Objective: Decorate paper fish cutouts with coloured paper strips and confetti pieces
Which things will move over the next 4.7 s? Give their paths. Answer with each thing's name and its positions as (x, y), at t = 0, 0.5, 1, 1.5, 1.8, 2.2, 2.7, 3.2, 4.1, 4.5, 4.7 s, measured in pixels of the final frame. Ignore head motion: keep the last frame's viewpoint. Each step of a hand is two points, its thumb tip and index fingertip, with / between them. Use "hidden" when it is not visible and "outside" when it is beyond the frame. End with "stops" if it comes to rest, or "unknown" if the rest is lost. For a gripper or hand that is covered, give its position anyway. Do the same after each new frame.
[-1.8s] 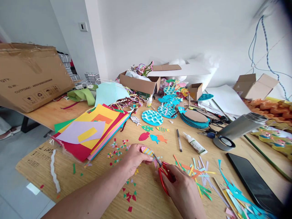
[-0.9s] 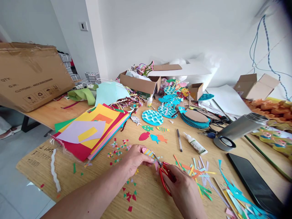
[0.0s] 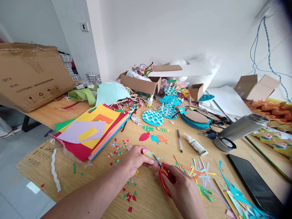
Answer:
red-handled scissors: (163, 172) (163, 172) (163, 171) (163, 171) (163, 171) (164, 171) (158, 189) (158, 196) stops
pink striped paper fish: (150, 154) (150, 154) (150, 154) (150, 154) (150, 154) (150, 154) (143, 145) (152, 153) (162, 165) (164, 167) (163, 169)
left hand: (157, 163)/(153, 158) (157, 163)/(154, 158) (158, 163)/(153, 158) (157, 164)/(152, 159) (157, 164)/(153, 159) (157, 163)/(152, 158) (149, 150)/(146, 144) (159, 162)/(155, 151) (167, 166)/(164, 165) (168, 165)/(166, 169) (169, 166)/(165, 173)
right hand: (160, 171)/(161, 171) (160, 171)/(161, 171) (161, 171)/(162, 171) (162, 171)/(162, 170) (162, 171)/(162, 170) (164, 171)/(163, 171) (162, 191)/(160, 192) (166, 169)/(163, 171) (167, 167)/(166, 179) (166, 166)/(167, 180) (164, 168)/(168, 182)

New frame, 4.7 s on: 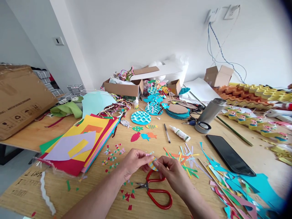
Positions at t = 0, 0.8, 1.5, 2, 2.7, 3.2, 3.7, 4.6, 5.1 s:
left hand: (155, 157)/(155, 164) (156, 159)/(153, 165) (152, 155)/(149, 160) (153, 161)/(147, 163) (153, 157)/(152, 161) stops
right hand: (153, 160)/(159, 172) (156, 159)/(159, 171) (156, 159)/(156, 164) (159, 156)/(159, 165) (155, 158)/(156, 167) (151, 163)/(155, 169) (154, 158)/(158, 168) (152, 163)/(156, 171) (152, 161)/(156, 170)

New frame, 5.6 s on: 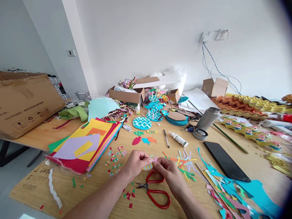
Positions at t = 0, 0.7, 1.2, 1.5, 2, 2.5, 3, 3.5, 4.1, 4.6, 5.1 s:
pink striped paper fish: (149, 164) (154, 159) (154, 159) (150, 152) (148, 149) (148, 149) (154, 158) (154, 158) (154, 159) (157, 162) (154, 155)
left hand: (156, 159)/(153, 164) (154, 157)/(152, 162) (153, 158)/(152, 162) (148, 153)/(148, 156) (146, 150)/(144, 152) (145, 150)/(145, 153) (152, 157)/(151, 161) (153, 158)/(150, 162) (155, 161)/(152, 164) (156, 164)/(153, 168) (150, 153)/(149, 158)
right hand: (153, 161)/(156, 171) (159, 155)/(158, 164) (158, 156)/(159, 163) (166, 150)/(159, 152) (170, 148)/(168, 148) (169, 150)/(166, 149) (158, 159)/(159, 165) (158, 159)/(158, 164) (158, 158)/(157, 163) (159, 158)/(156, 163) (165, 151)/(159, 152)

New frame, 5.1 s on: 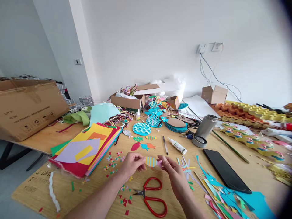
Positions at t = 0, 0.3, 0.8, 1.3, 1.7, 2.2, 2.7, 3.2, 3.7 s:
pink striped paper fish: (151, 161) (144, 151) (151, 162) (151, 165) (152, 164) (151, 162) stops
left hand: (148, 158)/(146, 164) (141, 151)/(140, 156) (148, 160)/(147, 165) (151, 165)/(147, 170) (150, 161)/(149, 169) (150, 161)/(147, 167) (150, 163)/(147, 169) (151, 165)/(148, 170) (150, 163)/(147, 167)
right hand: (162, 157)/(157, 158) (164, 156)/(158, 157) (156, 161)/(155, 165) (155, 162)/(156, 169) (155, 162)/(156, 169) (158, 160)/(155, 168) (155, 162)/(155, 170) (154, 163)/(154, 170) (152, 164)/(154, 171)

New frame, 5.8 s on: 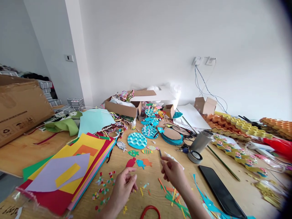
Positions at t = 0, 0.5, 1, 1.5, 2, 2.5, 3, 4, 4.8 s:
red-handled scissors: (150, 213) (150, 213) (150, 213) (150, 213) (150, 213) outside outside outside outside
left hand: (138, 173)/(137, 171) (133, 169)/(133, 165) (132, 173)/(132, 164) (134, 175)/(133, 166) (134, 174)/(133, 166) (131, 173)/(132, 163) (130, 171)/(130, 164) (127, 168)/(127, 162) (125, 167)/(125, 161)
right hand: (160, 160)/(160, 159) (169, 186)/(168, 183) (170, 185)/(167, 185) (172, 184)/(170, 186) (171, 188)/(170, 190) outside/(153, 213) outside outside (161, 204)/(159, 202)

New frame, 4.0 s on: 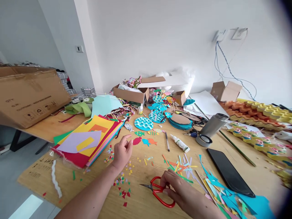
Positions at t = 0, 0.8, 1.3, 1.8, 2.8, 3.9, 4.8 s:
red-handled scissors: (157, 190) (160, 197) stops
orange paper fish: (152, 142) (152, 142) (152, 142) (153, 142) (148, 162) (150, 173) (151, 175)
left hand: (132, 141)/(132, 137) (130, 139)/(131, 135) (131, 140)/(132, 136) (129, 138)/(131, 134) (149, 160)/(148, 158) (132, 141)/(132, 136) (138, 149)/(138, 148)
right hand: (170, 189)/(165, 192) (162, 170)/(160, 169) (154, 141)/(155, 138) (154, 140)/(156, 138) (153, 164)/(156, 167) (156, 171)/(155, 174) (160, 157)/(162, 164)

